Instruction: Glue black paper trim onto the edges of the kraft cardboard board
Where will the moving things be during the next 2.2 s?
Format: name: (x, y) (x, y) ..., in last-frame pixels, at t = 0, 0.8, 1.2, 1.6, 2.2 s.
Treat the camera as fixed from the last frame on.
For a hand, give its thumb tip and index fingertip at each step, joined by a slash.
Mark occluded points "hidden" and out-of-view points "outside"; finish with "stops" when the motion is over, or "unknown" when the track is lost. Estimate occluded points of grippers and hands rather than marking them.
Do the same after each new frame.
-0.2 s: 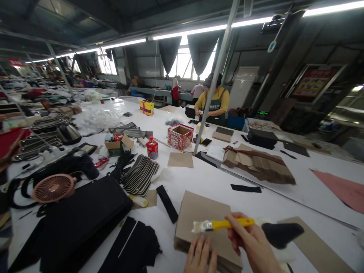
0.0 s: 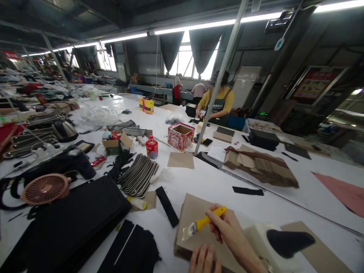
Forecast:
yellow-handled glue brush: (204, 221) (249, 208) (271, 258) outside hidden
kraft cardboard sheet: (202, 230) (202, 230) (202, 230) (215, 233) (225, 227)
left hand: (216, 262)/(218, 260) (215, 255)/(214, 246) (210, 258)/(215, 242) (213, 263)/(214, 258) (220, 260)/(208, 246)
right hand: (206, 210)/(207, 216) (249, 200)/(249, 206) (269, 249)/(273, 261) outside unknown

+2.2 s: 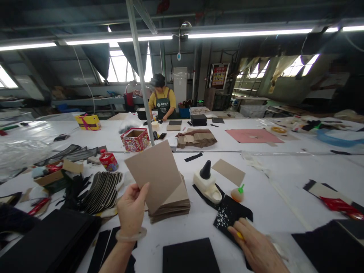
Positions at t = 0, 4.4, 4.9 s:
yellow-handled glue brush: (240, 236) outside outside
kraft cardboard sheet: (154, 174) outside outside
right hand: (231, 230)/(235, 241) outside outside

